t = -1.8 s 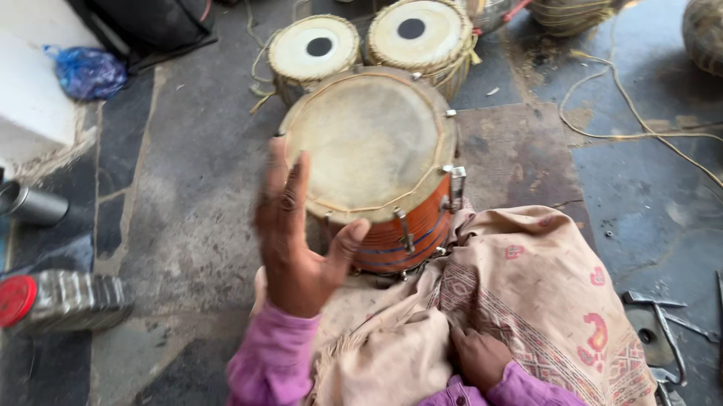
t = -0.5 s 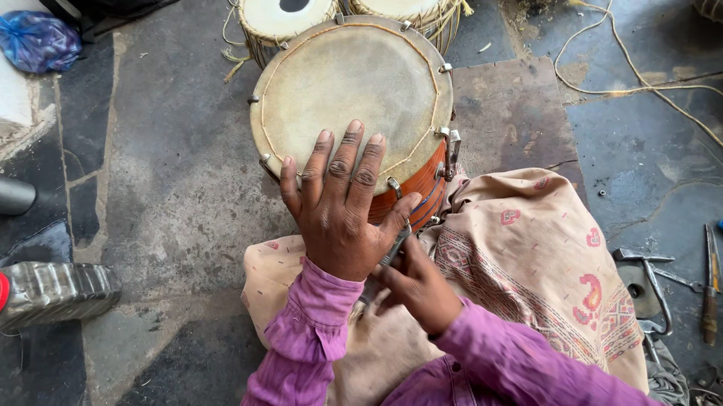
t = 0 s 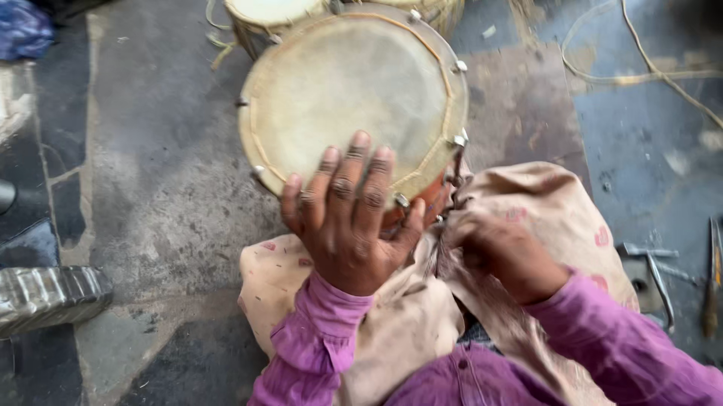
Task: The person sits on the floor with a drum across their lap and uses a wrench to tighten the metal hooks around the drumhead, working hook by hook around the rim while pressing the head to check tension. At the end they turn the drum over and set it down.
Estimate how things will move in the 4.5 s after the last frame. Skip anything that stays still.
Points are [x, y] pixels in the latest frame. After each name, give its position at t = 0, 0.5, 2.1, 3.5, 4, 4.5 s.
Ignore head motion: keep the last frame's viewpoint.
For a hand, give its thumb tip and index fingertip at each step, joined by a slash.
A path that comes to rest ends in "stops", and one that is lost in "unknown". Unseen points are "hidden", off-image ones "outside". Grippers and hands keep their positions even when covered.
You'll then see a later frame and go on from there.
orange barrel drum with metal hooks: [357, 118] [361, 131] [399, 121] [362, 128] [356, 117] [351, 116]
steel open-ended wrench: [397, 255] [405, 243] hidden [407, 282] [396, 244] [455, 266]
left hand: [416, 196]/[385, 149] [422, 185]/[383, 131] [459, 72]/[391, 12] [431, 208]/[361, 106] [411, 198]/[361, 140] [410, 191]/[371, 140]
right hand: [460, 233]/[446, 242] [408, 257]/[404, 251] [380, 257]/[372, 248] [406, 281]/[404, 274] [373, 243]/[352, 242] [429, 244]/[440, 268]

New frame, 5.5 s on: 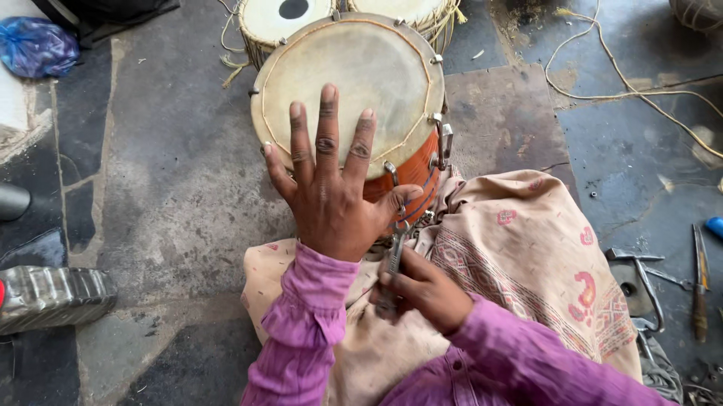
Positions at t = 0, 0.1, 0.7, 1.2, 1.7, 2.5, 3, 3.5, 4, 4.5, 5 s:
orange barrel drum with metal hooks: [356, 122] [355, 121] [352, 114] [350, 112] [349, 114] [347, 134] stops
steel open-ended wrench: [391, 271] [378, 257] [400, 277] [391, 281] [446, 234] [367, 275] [450, 219] [375, 251] [444, 240] [405, 260] [399, 298]
left hand: [419, 194]/[366, 123] [416, 185]/[366, 122] [405, 181]/[370, 133] [404, 183]/[369, 137] [407, 175]/[373, 130] [406, 204]/[355, 144] [399, 197]/[359, 156] [392, 196]/[349, 156] [395, 195]/[354, 155] [393, 201]/[374, 178] [381, 198]/[371, 177]
right hand: [388, 274]/[384, 274] [373, 256]/[364, 252] [398, 257]/[383, 264] [392, 266]/[378, 258] [455, 237]/[448, 244] [366, 268]/[352, 269] [458, 224]/[444, 213] [365, 264]/[349, 266] [451, 257]/[433, 240] [398, 265]/[385, 272] [395, 303]/[384, 278]

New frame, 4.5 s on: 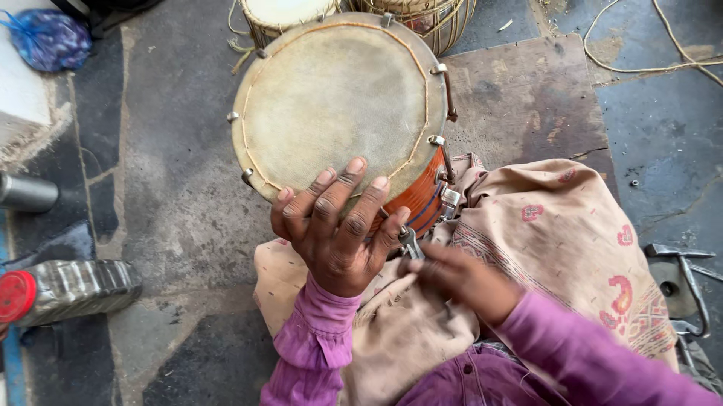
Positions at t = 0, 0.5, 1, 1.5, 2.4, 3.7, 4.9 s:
steel open-ended wrench: [420, 259] [413, 300] [463, 209] [390, 282] [433, 233] [381, 277] [492, 211]
left hand: [404, 207]/[383, 182] [391, 205]/[380, 182] [401, 205]/[380, 185] [394, 205]/[374, 192] [399, 208]/[379, 195] [394, 206]/[374, 196] [401, 202]/[380, 191]
right hand: [413, 265]/[400, 271] [410, 306]/[398, 278] [472, 219]/[466, 224] [383, 292]/[387, 290] [450, 238]/[454, 242] [381, 286]/[371, 276] [505, 212]/[493, 213]

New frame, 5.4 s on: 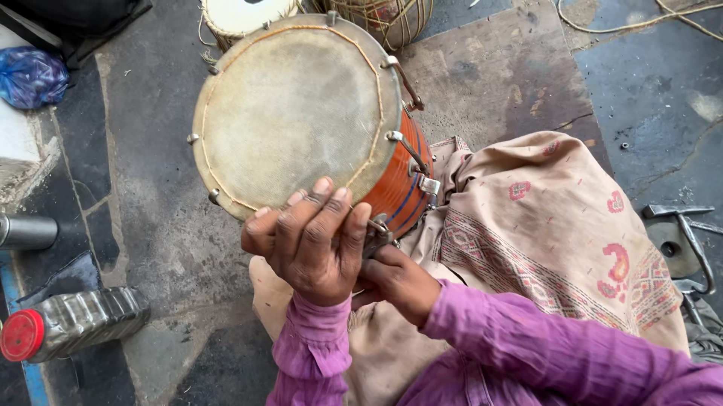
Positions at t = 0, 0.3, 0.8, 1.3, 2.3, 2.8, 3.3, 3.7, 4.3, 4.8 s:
steel open-ended wrench: [373, 248] [428, 236] [373, 267] [446, 243] [425, 291] [383, 261] [438, 269] [378, 266] [400, 301] [428, 237]
left hand: [366, 207]/[346, 197] [373, 207]/[354, 198] [370, 204]/[350, 196] [376, 205]/[354, 198] [374, 200]/[351, 198] [376, 207]/[352, 204] [379, 202]/[353, 196] [375, 206]/[352, 202] [374, 201]/[351, 201] [386, 205]/[356, 201]
right hand: [363, 265]/[348, 271] [442, 233]/[449, 248] [370, 285]/[358, 276] [467, 256]/[451, 243] [427, 299]/[413, 294] [381, 270]/[373, 282] [446, 282]/[430, 268] [371, 269]/[359, 268] [399, 308]/[392, 305] [445, 241]/[442, 247]

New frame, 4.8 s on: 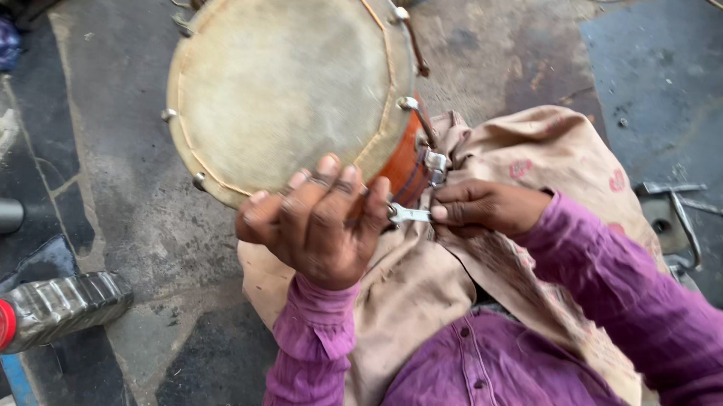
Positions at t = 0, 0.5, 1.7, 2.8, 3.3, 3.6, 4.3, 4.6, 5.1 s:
orange barrel drum with metal hooks: [303, 107] [307, 105] [308, 112] [309, 113] [321, 106] [338, 97] [339, 96] [332, 85] [327, 86]
steel open-ended wrench: [425, 215] [379, 223] [392, 274] [486, 162] [437, 120] [461, 144] [401, 249] [411, 222] [446, 217]
left hand: [389, 183]/[356, 179] [375, 175]/[351, 173] [376, 197]/[361, 200] [394, 199]/[276, 127] [363, 168]/[309, 109] [345, 178]/[317, 110] [406, 180]/[349, 113] [421, 160]/[369, 125] [420, 166]/[378, 143]
right hand: [443, 220]/[438, 226] [362, 253]/[351, 257] [395, 252]/[386, 237] [476, 170]/[470, 179] [421, 135]/[426, 132] [449, 170]/[440, 157] [388, 257]/[386, 252] [388, 246]/[372, 239] [456, 218]/[441, 229]

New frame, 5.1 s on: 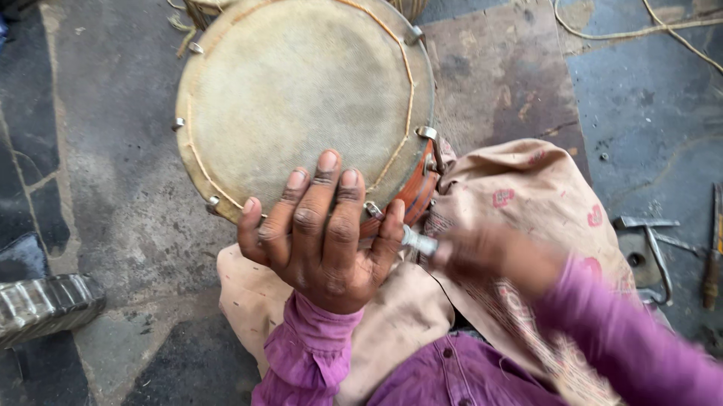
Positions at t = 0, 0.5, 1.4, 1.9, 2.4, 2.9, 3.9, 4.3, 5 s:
steel open-ended wrench: [427, 245] [386, 277] [380, 272] [389, 296] [427, 243] [443, 230] [396, 242] [412, 275] [490, 217]
left hand: [399, 201]/[358, 177] [396, 197]/[354, 173] [397, 197]/[352, 174] [396, 201]/[354, 183] [397, 200]/[357, 182] [394, 198]/[354, 175] [400, 203]/[354, 178] [394, 203]/[355, 182] [392, 233]/[325, 156]
right hand: [436, 247]/[422, 256] [386, 291]/[378, 284] [375, 286]/[365, 282] [391, 296]/[378, 290] [439, 257]/[430, 265] [456, 242]/[439, 233] [360, 266]/[338, 265] [406, 277]/[392, 282] [502, 218]/[494, 228]

